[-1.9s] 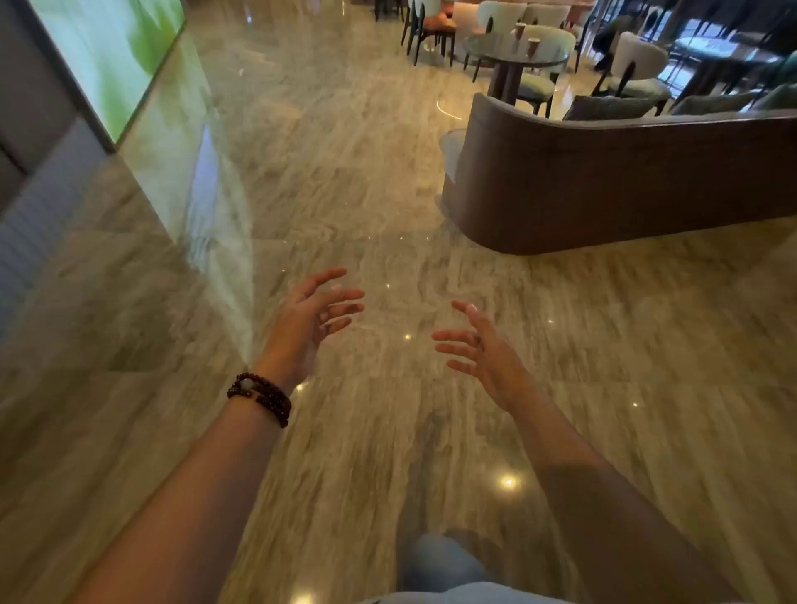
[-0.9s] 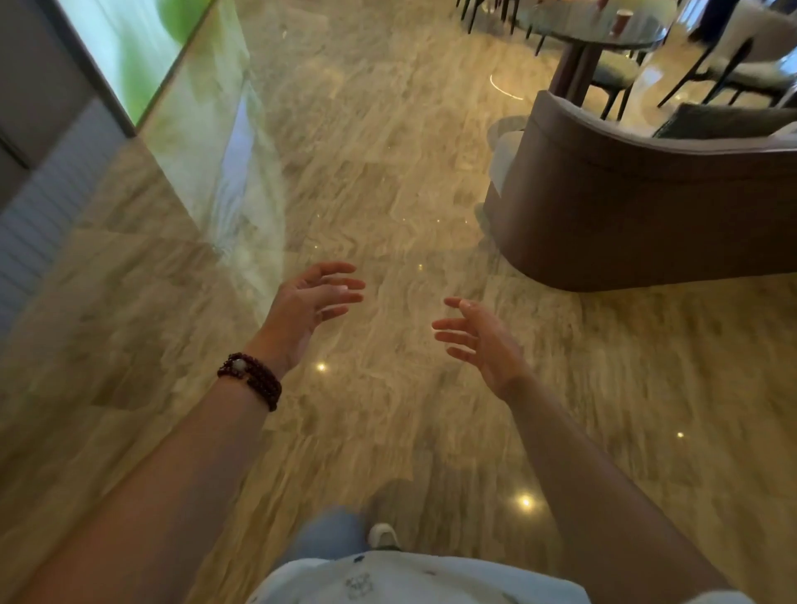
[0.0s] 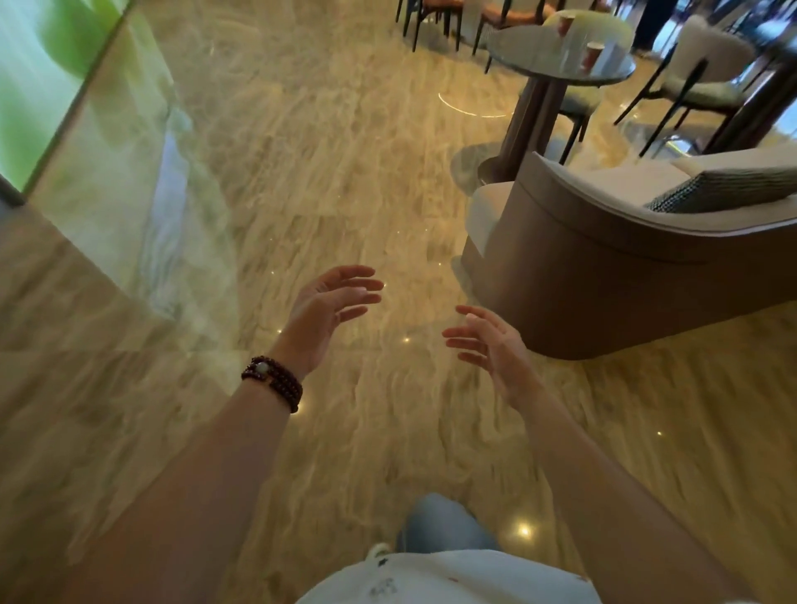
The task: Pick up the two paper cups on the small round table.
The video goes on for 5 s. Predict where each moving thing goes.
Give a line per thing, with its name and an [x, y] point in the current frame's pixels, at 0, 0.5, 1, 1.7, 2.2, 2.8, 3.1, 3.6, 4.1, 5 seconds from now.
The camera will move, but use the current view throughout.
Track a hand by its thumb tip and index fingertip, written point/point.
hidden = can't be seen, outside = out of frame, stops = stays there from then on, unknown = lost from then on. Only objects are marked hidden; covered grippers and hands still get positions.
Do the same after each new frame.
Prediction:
left hand: [366, 292]/[375, 274] [385, 169]/[390, 160] [379, 96]/[383, 90] [375, 28]/[378, 27] [411, 5]/[414, 6] outside outside outside outside [574, 3]/[582, 0]
right hand: [467, 316]/[453, 310] [452, 193]/[443, 192] [438, 123]/[431, 124] [424, 56]/[417, 59] [450, 30]/[445, 31] [479, 18]/[475, 18] [489, 13]/[486, 8] [514, 2]/outside [545, 0]/outside [583, 23]/[594, 20]

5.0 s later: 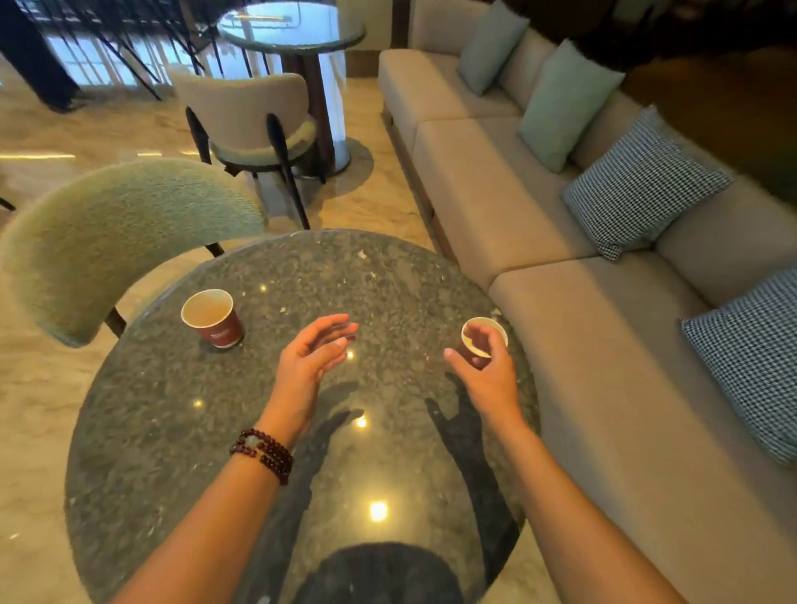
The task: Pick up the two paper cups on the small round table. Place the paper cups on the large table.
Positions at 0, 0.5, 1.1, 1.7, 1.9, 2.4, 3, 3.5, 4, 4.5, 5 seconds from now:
red paper cup: [482, 341] [477, 340] [387, 317] [292, 324] [285, 324] [289, 321] [277, 323] [194, 401] outside outside hidden
red paper cup with tea: [214, 319] [214, 319] [214, 319] [214, 319] [214, 319] [209, 311] [165, 326] [37, 447] outside hidden hidden
left hand: [344, 343]/[349, 318] [367, 348]/[372, 325] [251, 325]/[269, 308] [186, 322]/[148, 286] [217, 333]/[174, 293] [223, 326]/[200, 298] [188, 344]/[142, 308] [94, 454]/outside outside unknown
right hand: [444, 352]/[462, 326] [450, 348]/[496, 325] [364, 332]/[400, 294] [266, 338]/[304, 304] [260, 337]/[294, 305] [264, 331]/[297, 301] [251, 338]/[287, 297] [173, 438]/[189, 368] outside outside unknown

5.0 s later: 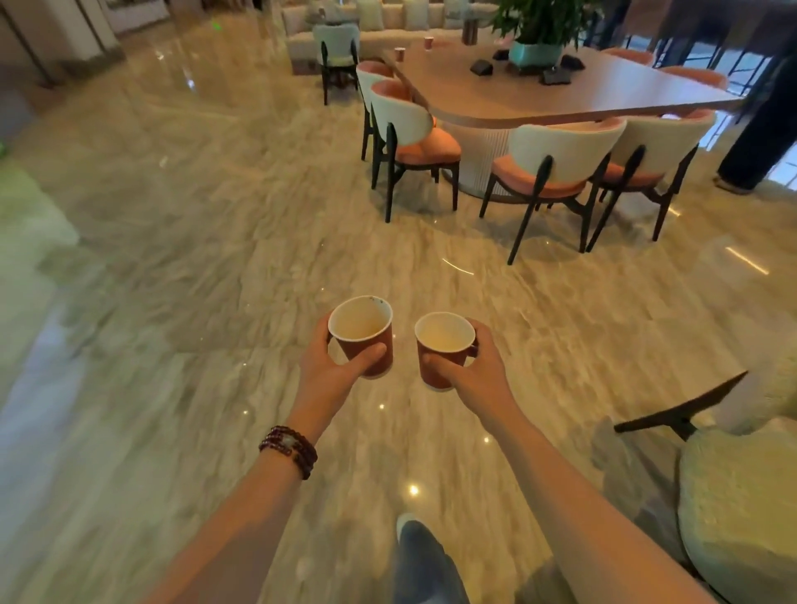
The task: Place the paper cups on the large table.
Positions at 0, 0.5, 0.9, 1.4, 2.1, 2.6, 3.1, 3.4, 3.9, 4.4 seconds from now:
red paper cup: [445, 347] [408, 235] [368, 191] [323, 134] [317, 88] [303, 75] [286, 62] [287, 57] [292, 41] [291, 37]
red paper cup with tea: [364, 334] [337, 220] [296, 187] [253, 128] [261, 78] [259, 66] [246, 49] [251, 51] [258, 32] [263, 32]
left hand: [386, 346]/[351, 312] [356, 225]/[325, 207] [310, 195]/[288, 176] [264, 133]/[246, 120] [270, 79]/[257, 74] [265, 67]/[254, 61] [250, 49]/[243, 45] [256, 54]/[248, 46] [263, 36]/[255, 28] [266, 35]/[260, 29]
right hand: [425, 360]/[453, 323] [395, 244]/[412, 218] [357, 197]/[374, 177] [313, 134]/[331, 123] [308, 88]/[321, 81] [296, 76]/[308, 68] [280, 64]/[291, 55] [281, 61]/[290, 51] [287, 43]/[295, 36] [286, 38]/[295, 34]

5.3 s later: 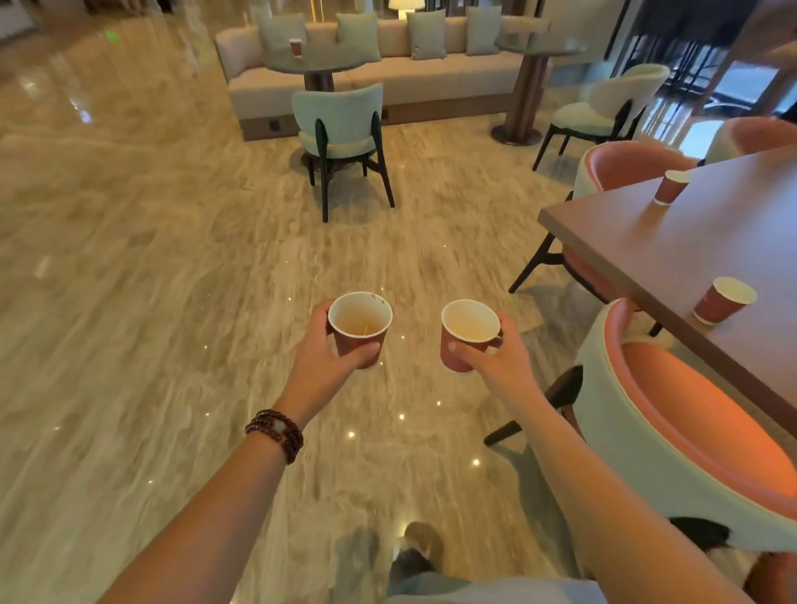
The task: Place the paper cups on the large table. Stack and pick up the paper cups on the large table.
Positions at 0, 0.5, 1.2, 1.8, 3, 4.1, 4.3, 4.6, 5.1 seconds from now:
red paper cup: [468, 334] [471, 241] [503, 187] [598, 183] [678, 204] [687, 237] stops
red paper cup with tea: [360, 328] [387, 218] [447, 140] [553, 126] [667, 160] [678, 210] stops
left hand: [378, 345]/[349, 302] [398, 230]/[378, 202] [449, 153]/[450, 131] [551, 140]/[557, 121] [655, 173]/[676, 160] [665, 221]/[688, 209] [663, 218]/[690, 207] [692, 192]/[714, 181] [719, 198]/[743, 187]
right hand: [448, 343]/[480, 309] [456, 246]/[483, 225] [490, 188]/[520, 179] [584, 179]/[616, 179] [665, 199]/[696, 205] [670, 231]/[704, 240] [670, 227]/[710, 247] [693, 213]/[725, 244] [722, 249]/[765, 270]

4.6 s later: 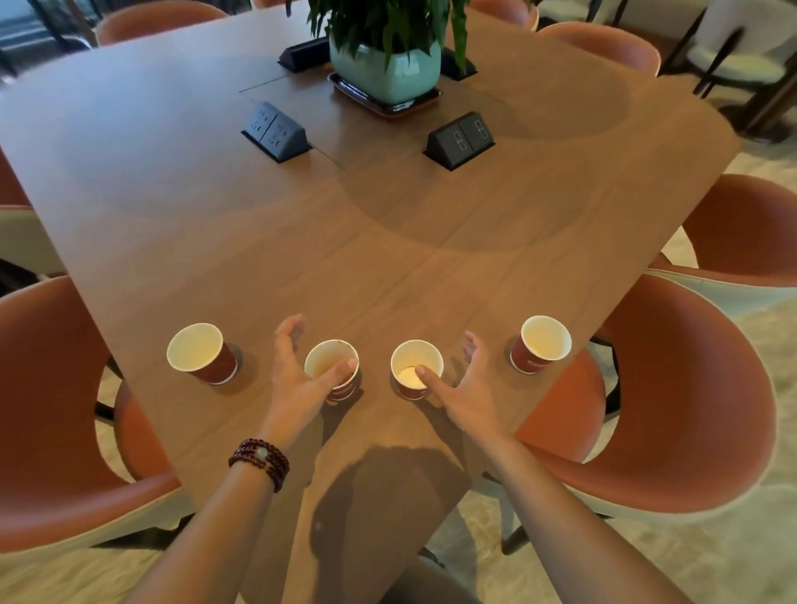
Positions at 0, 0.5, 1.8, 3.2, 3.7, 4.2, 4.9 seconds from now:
red paper cup: [539, 345] [539, 345] [417, 356] [400, 363] [400, 363] [400, 363] [415, 364]
red paper cup: [203, 354] [203, 354] [203, 354] [204, 351] [222, 330] [318, 345] [330, 362]
left hand: [354, 359]/[308, 315] [439, 336]/[412, 298] [305, 338]/[290, 322] [230, 369]/[180, 332] [248, 343]/[198, 308] [339, 364]/[304, 316] [349, 395]/[305, 342]
right hand: [414, 366]/[462, 330] [504, 343]/[550, 308] [396, 372]/[424, 306] [309, 371]/[333, 326] [325, 371]/[350, 328] [386, 367]/[405, 328] [389, 389]/[439, 332]

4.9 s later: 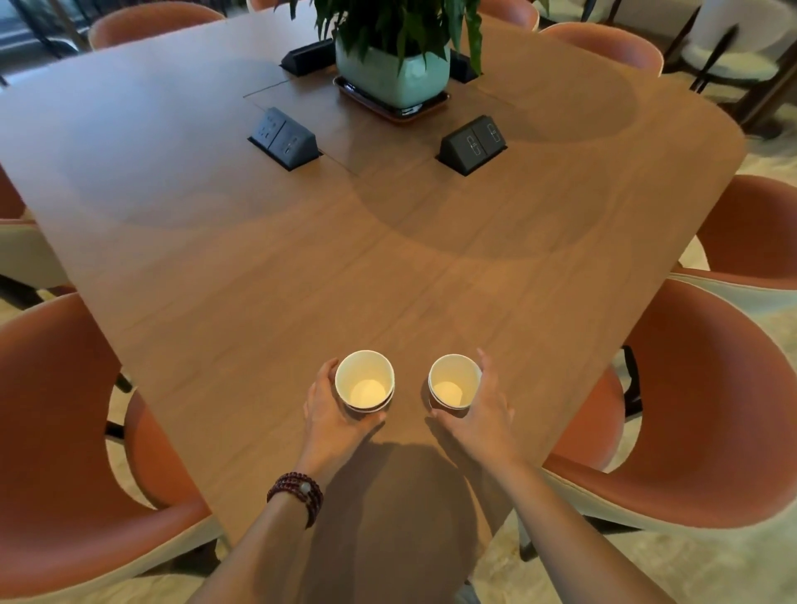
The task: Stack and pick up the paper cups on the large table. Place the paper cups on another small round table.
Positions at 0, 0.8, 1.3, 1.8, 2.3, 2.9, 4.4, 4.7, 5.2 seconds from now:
red paper cup: [452, 396] [434, 382] [326, 519] outside hidden hidden hidden hidden hidden
red paper cup with tea: [366, 400] [324, 419] outside hidden hidden hidden hidden hidden hidden
red paper cup: [455, 382] [434, 366] [312, 501] outside hidden hidden hidden hidden hidden
red paper cup: [365, 381] [315, 402] outside hidden hidden hidden hidden hidden hidden
left hand: [386, 416]/[337, 360] [353, 415]/[281, 393] outside unknown
right hand: [428, 408]/[478, 348] [419, 400]/[439, 321] [308, 551]/[300, 431] outside unknown

